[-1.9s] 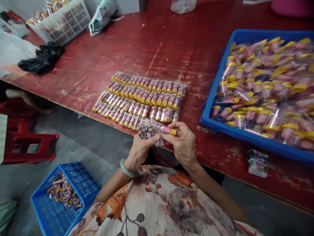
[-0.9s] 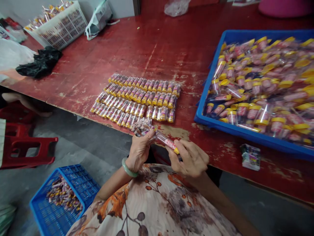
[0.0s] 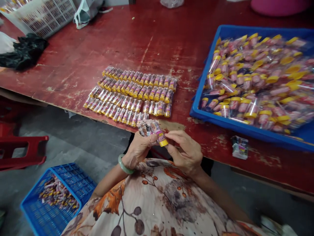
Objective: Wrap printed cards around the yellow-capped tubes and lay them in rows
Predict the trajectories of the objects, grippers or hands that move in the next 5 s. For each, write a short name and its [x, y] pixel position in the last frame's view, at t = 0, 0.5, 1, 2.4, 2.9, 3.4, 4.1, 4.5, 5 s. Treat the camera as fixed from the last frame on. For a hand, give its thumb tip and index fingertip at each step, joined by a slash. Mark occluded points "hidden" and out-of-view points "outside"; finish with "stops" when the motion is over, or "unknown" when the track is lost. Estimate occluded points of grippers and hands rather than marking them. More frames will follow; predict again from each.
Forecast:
stack of printed cards: [148, 128] [151, 131] [150, 131] hidden [80, 90] [98, 106] [140, 115] [132, 117] [128, 119]
yellow-capped pink tube: [160, 136] [162, 135] [161, 134] [100, 86] hidden hidden hidden hidden hidden
yellow-capped pink tube: hidden hidden hidden hidden hidden hidden [168, 120] [156, 113] [149, 134]
left hand: [158, 134]/[156, 128] [164, 139]/[161, 133] [162, 139]/[160, 133] unknown
right hand: [169, 144]/[165, 136] [172, 145]/[166, 142] [169, 147]/[166, 143] [98, 91]/[102, 91] [97, 97]/[98, 97] [204, 74]/[200, 78] [168, 116]/[171, 111] [150, 118]/[150, 109] [150, 136]/[145, 132]

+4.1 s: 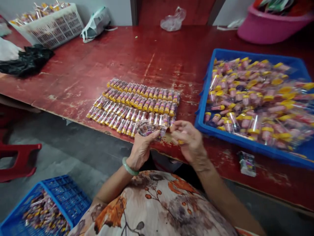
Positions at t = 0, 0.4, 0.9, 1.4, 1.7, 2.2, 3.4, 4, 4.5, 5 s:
stack of printed cards: [148, 129] [139, 130] [135, 132] [138, 134] [136, 135] [137, 136] [143, 140] [137, 140] [95, 138] [101, 146]
yellow-capped pink tube: [177, 135] [164, 128] [158, 150] [153, 144] [153, 145] [152, 141] [157, 140] [150, 139] [111, 117] [107, 107]
left hand: [161, 131]/[155, 124] [151, 132]/[148, 126] [145, 130]/[142, 125] [145, 131]/[145, 129] [146, 134]/[144, 130] [150, 139]/[146, 130] [157, 146]/[155, 135] [149, 144]/[149, 138] [99, 132]/[108, 133] [102, 145]/[102, 139]
right hand: [178, 131]/[180, 126] [158, 132]/[157, 123] [159, 151]/[155, 147] [157, 149]/[153, 144] [153, 149]/[152, 145] [162, 150]/[157, 144] [164, 152]/[156, 147] [157, 146]/[156, 136] [107, 113]/[111, 111] [99, 104]/[101, 107]

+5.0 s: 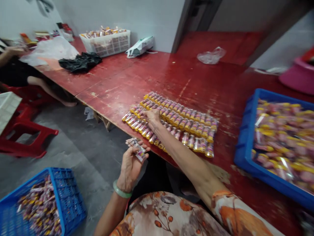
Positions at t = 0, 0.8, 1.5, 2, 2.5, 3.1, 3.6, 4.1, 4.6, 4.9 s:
stack of printed cards: [137, 149] [193, 152] [186, 146] [183, 147] [181, 147] [182, 148] [181, 149] [181, 152] [187, 157] [199, 166]
yellow-capped pink tube: hidden hidden [225, 171] [215, 169] [212, 167] [205, 166] [205, 167] [203, 171] [204, 170] [214, 173]
left hand: [139, 149]/[140, 142] [207, 159]/[198, 154] [201, 148]/[190, 143] [197, 150]/[192, 151] [197, 151]/[188, 147] [199, 154]/[188, 149] [198, 154]/[190, 153] [198, 159]/[188, 152] [206, 168]/[197, 162] [222, 183]/[209, 170]
right hand: [138, 109]/[140, 112] [257, 131]/[261, 129] [224, 174]/[229, 168] [209, 173]/[223, 169] [207, 170]/[220, 168] [199, 169]/[212, 169] [202, 170]/[212, 170] [198, 174]/[207, 174] [205, 181]/[211, 170] [208, 181]/[223, 163]

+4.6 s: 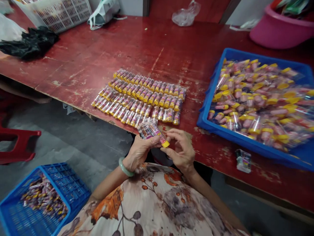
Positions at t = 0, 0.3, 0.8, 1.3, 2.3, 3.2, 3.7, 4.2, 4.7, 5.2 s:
stack of printed cards: [148, 130] [156, 135] [157, 135] [156, 135] [156, 135] [110, 131] [119, 129] [158, 130] [164, 125] [156, 123]
yellow-capped pink tube: [161, 138] [167, 139] [168, 138] [169, 138] [167, 136] [118, 98] hidden hidden hidden hidden
yellow-capped pink tube: hidden hidden hidden hidden hidden hidden hidden hidden [202, 128] [182, 129]
left hand: [161, 136]/[158, 132] [170, 145]/[167, 137] [171, 145]/[169, 138] [171, 146]/[170, 138] [170, 144]/[170, 139] [115, 129]/[124, 131] [126, 127]/[127, 128] [168, 135]/[164, 130] [176, 129]/[170, 122] [168, 127]/[164, 122]
right hand: [163, 147]/[166, 136] [164, 146]/[174, 128] [170, 148]/[174, 136] [175, 149]/[173, 141] [173, 150]/[172, 140] [114, 95]/[119, 96] [157, 92]/[156, 93] [220, 106]/[218, 105] [205, 127]/[202, 125] [174, 130]/[179, 126]

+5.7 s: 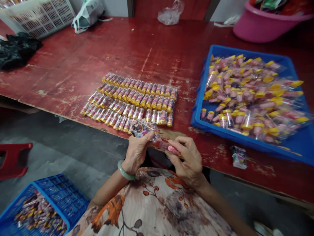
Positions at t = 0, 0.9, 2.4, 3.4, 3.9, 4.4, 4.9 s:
stack of printed cards: [143, 130] [139, 130] [140, 132] [149, 138] stops
yellow-capped pink tube: [169, 147] [163, 147] [162, 147] [162, 142] stops
left hand: [155, 132]/[151, 127] [150, 133]/[147, 131] [151, 135]/[148, 133] [161, 149]/[160, 139] [162, 149]/[160, 142] [163, 151]/[161, 142] [161, 149]/[159, 142]
right hand: [170, 150]/[167, 141] [161, 151]/[162, 143] [159, 151]/[159, 147] [162, 152]/[166, 144] [168, 154]/[165, 145] [169, 154]/[163, 147] [167, 154]/[162, 146]

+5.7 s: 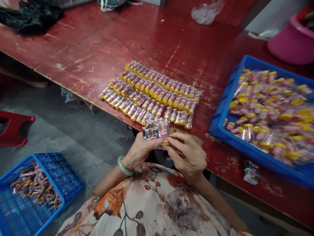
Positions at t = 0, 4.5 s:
stack of printed cards: [153, 130] [246, 159]
left hand: [166, 140]/[164, 134] [266, 178]/[243, 152]
right hand: [169, 146]/[167, 140] [311, 211]/[301, 203]

